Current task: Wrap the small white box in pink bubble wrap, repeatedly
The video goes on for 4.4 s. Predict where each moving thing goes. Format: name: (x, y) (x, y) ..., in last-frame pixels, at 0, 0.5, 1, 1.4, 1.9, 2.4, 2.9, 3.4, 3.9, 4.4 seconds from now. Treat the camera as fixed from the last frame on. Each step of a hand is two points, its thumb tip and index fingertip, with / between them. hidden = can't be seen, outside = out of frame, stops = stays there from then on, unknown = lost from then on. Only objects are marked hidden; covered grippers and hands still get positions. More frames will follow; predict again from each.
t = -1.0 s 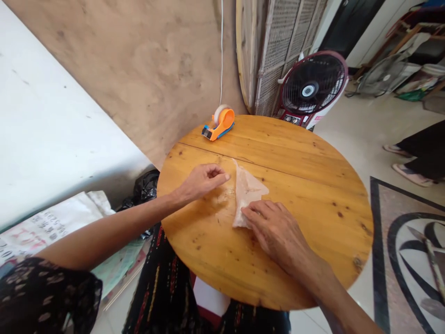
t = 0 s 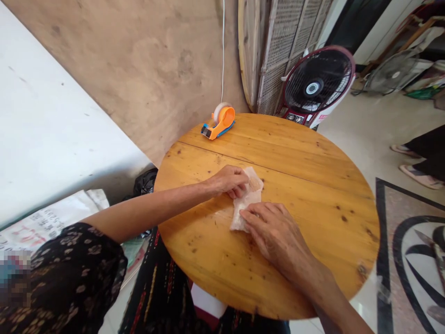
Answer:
pink bubble wrap bundle: (247, 198) (245, 198) (247, 197) (247, 198) (246, 201) (248, 196) (250, 194) (250, 198) (249, 207) (250, 218)
left hand: (249, 182)/(248, 183) (257, 174)/(248, 182) (250, 179)/(246, 180) (250, 183)/(245, 178) (251, 184)/(244, 178) (252, 179)/(249, 177) (256, 178)/(250, 176) (257, 188)/(250, 184) (255, 204)/(247, 197) (247, 221)/(243, 219)
right hand: (252, 224)/(242, 220) (251, 223)/(242, 219) (250, 223)/(242, 220) (252, 224)/(243, 220) (251, 222)/(250, 202) (249, 222)/(245, 207) (248, 221)/(243, 206) (248, 222)/(245, 210) (250, 234)/(247, 216) (247, 235)/(248, 219)

